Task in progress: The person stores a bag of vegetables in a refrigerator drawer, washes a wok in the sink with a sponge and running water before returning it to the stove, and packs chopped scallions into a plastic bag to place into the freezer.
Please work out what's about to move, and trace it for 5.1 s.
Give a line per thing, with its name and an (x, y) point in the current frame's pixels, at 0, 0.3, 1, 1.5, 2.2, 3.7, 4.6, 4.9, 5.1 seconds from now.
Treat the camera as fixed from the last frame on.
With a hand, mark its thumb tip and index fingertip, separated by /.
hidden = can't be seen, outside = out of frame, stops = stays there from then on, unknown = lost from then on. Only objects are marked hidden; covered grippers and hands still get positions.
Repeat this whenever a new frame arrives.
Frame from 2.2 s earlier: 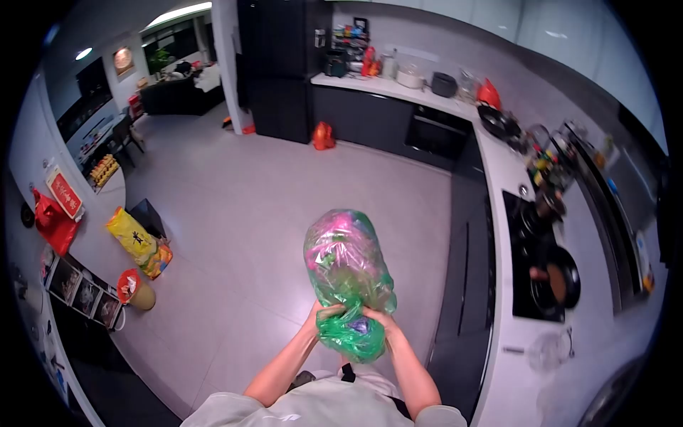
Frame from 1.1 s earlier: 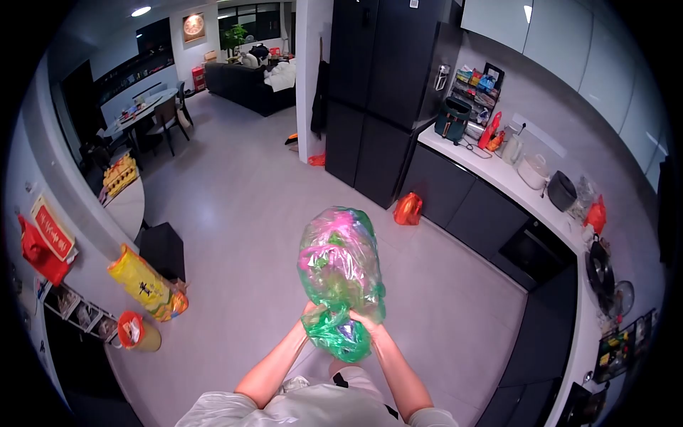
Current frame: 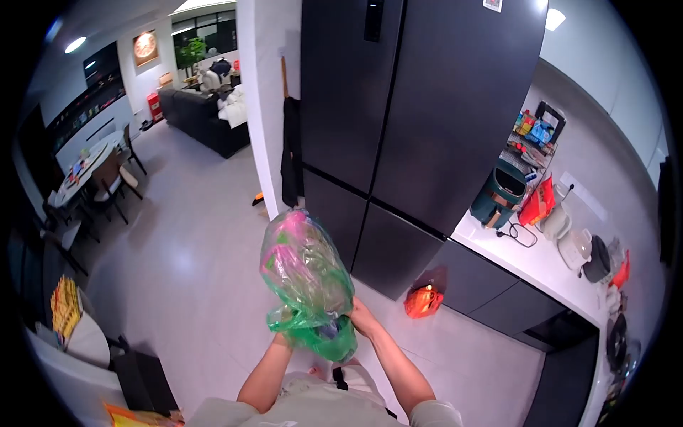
green plastic bag of vegetables: (307, 282) (311, 232) (310, 199) (314, 220) (323, 190) (226, 207) (296, 174) (318, 150) (329, 136)
dark refrigerator door with sticker and bottle racks: (457, 107) (457, 107) (478, 115) (509, 181) (503, 125) stops
dark refrigerator door with display panel: (345, 91) (345, 91) (345, 91) (345, 91) (345, 91) (253, 71) (266, 65) stops
left hand: (293, 301)/(305, 293) (305, 242)/(315, 239) (303, 201)/(312, 201) (307, 219)/(317, 220) (314, 184)/(324, 187) (222, 218)/(232, 217) (290, 179)/(297, 181) (314, 151)/(321, 153) (325, 135)/(331, 139)
right hand: (333, 309)/(329, 296) (352, 251)/(346, 232) (387, 219)/(389, 218) (405, 304)/(404, 299) (391, 239)/(393, 239) (254, 159)/(249, 140) (404, 161)/(403, 162) (400, 168)/(402, 169) (392, 177)/(394, 177)

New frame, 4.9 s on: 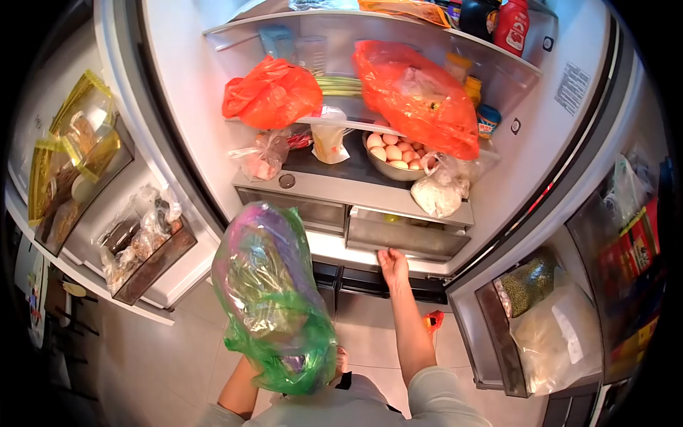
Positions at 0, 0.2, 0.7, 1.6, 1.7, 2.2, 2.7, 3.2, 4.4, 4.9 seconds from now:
green plastic bag of vegetables: (273, 297) (282, 275) (354, 264) (421, 280) (409, 277) (392, 272) (387, 272) (390, 247) (372, 220) (372, 220)
refrigerator crisper drawer: (407, 234) (406, 255) (423, 294) (400, 297) (401, 296) (401, 296) (401, 293) (403, 268) (403, 236) (403, 236)
left hand: (270, 305)/(279, 297) (276, 280)/(287, 275) (348, 261)/(359, 261) (409, 257)/(415, 259) (399, 247)/(404, 249) (382, 229)/(370, 219) (391, 275)/(409, 247) (391, 242)/(395, 222) (276, 137)/(247, 98) (277, 95)/(265, 71)
right hand: (390, 251)/(392, 250) (389, 279)/(391, 277) (381, 328)/(381, 324) (387, 327)/(383, 321) (385, 330)/(383, 324) (385, 330)/(382, 325) (391, 328)/(380, 321) (397, 282)/(386, 283) (460, 359)/(458, 357) (497, 393)/(496, 391)

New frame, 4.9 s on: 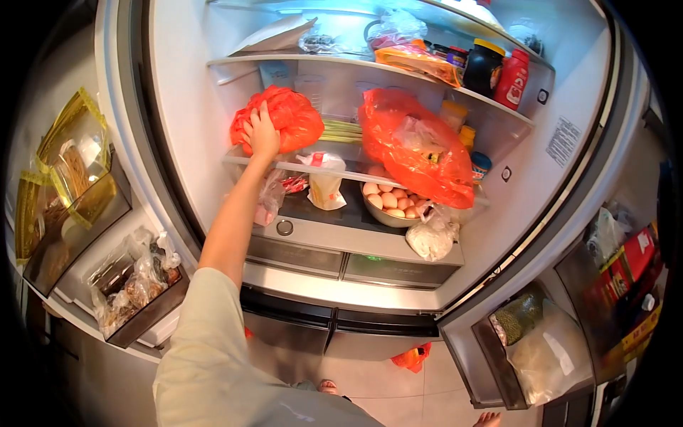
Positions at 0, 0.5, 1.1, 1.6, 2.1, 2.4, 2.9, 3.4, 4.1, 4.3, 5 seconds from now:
dark refrigerator door with sticker and bottle racks: (578, 272) (596, 261) (602, 261) (600, 259) (599, 251) (594, 255) (588, 275) (594, 299) (514, 299) (496, 295) (488, 271)
dark refrigerator door with display panel: (91, 203) (91, 203) (91, 203) (91, 203) (91, 203) (91, 203) (67, 224) (89, 199) (125, 308) (163, 300) (266, 294)
large translucent red plastic bag: (416, 147) (416, 147) (426, 147) (381, 127) (426, 137) (425, 144) (425, 144) (425, 144) (425, 144) (425, 144) hidden
left hand: (277, 129)/(265, 101) (341, 154)/(318, 105) (440, 165)/(432, 158) (363, 132)/(359, 131) (403, 146)/(400, 143) (373, 155)/(367, 144) (58, 327)/(51, 316) (76, 305)/(89, 298) (142, 413)/(131, 386) (216, 411)/(177, 374) (347, 354)/(327, 320)
right hand: (498, 407)/(496, 405) (511, 395)/(508, 392) (510, 406)/(505, 400) (511, 404)/(507, 398) (510, 403)/(505, 398) (506, 405)/(502, 399) (490, 414)/(488, 407) (512, 426)/(511, 415) (405, 426)/(435, 423) (380, 408)/(407, 404) (368, 394)/(382, 371)

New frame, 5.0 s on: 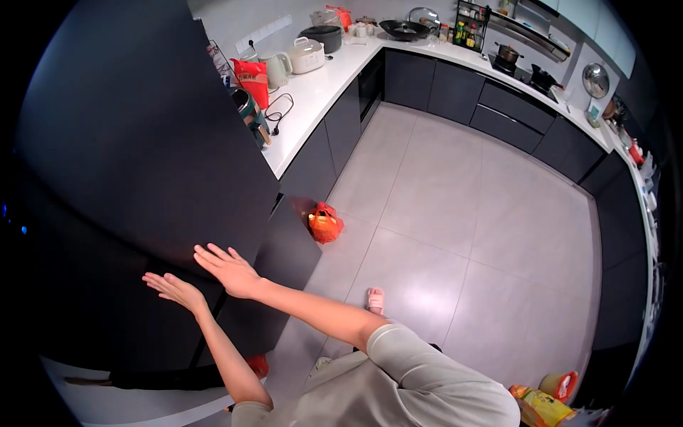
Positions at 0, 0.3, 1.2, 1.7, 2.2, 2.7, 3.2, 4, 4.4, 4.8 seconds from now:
left hand: (167, 274)/(147, 274) (189, 257)/(171, 265) (436, 128)/(434, 124) (494, 107)/(494, 108) (535, 98)/(535, 99) (554, 96)/(554, 98) (556, 90)/(559, 97) (553, 79)/(558, 86) (560, 85)/(560, 88) (564, 88)/(563, 88)
right hand: (229, 277)/(200, 255) (230, 254)/(207, 235) (484, 146)/(492, 142) (530, 152)/(536, 154) (559, 136)/(562, 138) (571, 123)/(574, 124) (571, 111)/(573, 112) (562, 94)/(563, 97) (559, 85)/(557, 86) (563, 87)/(561, 87)

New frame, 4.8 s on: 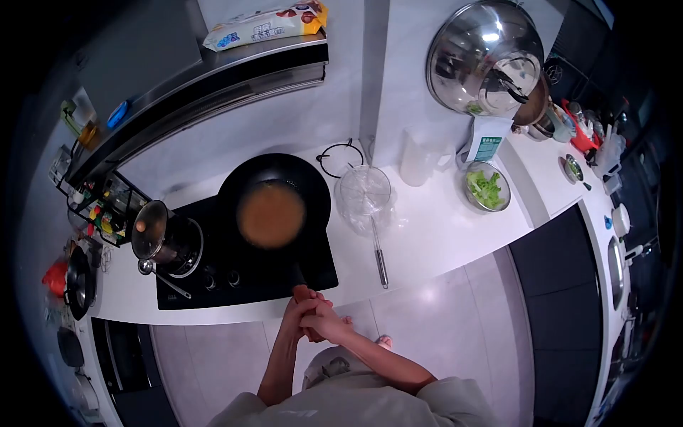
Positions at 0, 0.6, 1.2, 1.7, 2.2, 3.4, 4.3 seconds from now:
black wok with wooden handle: (274, 206) (460, 255) (584, 331) (613, 354) (622, 357) (623, 342) (615, 351)
left hand: (315, 301)/(314, 297) (471, 373)/(469, 364) (557, 388)/(557, 385) (595, 387)/(594, 386) (609, 390)/(609, 388) (616, 379)/(615, 379) (611, 387)/(610, 384)
right hand: (302, 322)/(298, 314) (454, 388)/(451, 383) (553, 389)/(552, 386) (595, 385)/(595, 383) (609, 389)/(608, 386) unknown

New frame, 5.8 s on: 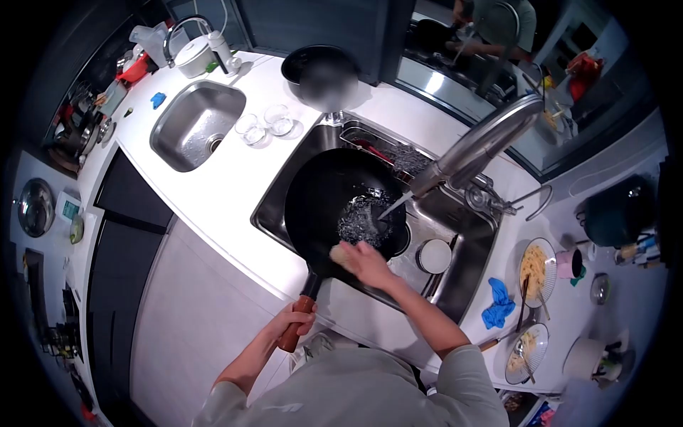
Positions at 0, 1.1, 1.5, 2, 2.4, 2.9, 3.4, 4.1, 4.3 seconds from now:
black wok with wooden handle: (345, 211) (349, 215) (348, 213) (354, 215) (353, 216) (354, 217) (355, 221) (399, 256) (391, 244)
tan sponge: (341, 255) (376, 200) (321, 244) (358, 181) (347, 257) (332, 181) (390, 233) (424, 289) (432, 303)
left hand: (312, 317)/(314, 311) (302, 317)/(306, 309) (303, 317)/(307, 309) (301, 319)/(305, 310) (299, 318)/(305, 308) (300, 318)/(304, 308) (303, 318)/(307, 309) (337, 352)/(344, 343) (347, 347)/(347, 336)
right hand: (352, 264)/(346, 244) (389, 209)/(382, 196) (334, 242)/(324, 239) (369, 191)/(368, 176) (355, 256)/(342, 251) (345, 187)/(342, 172) (399, 235)/(395, 226) (448, 278)/(450, 267) (451, 280)/(451, 267)

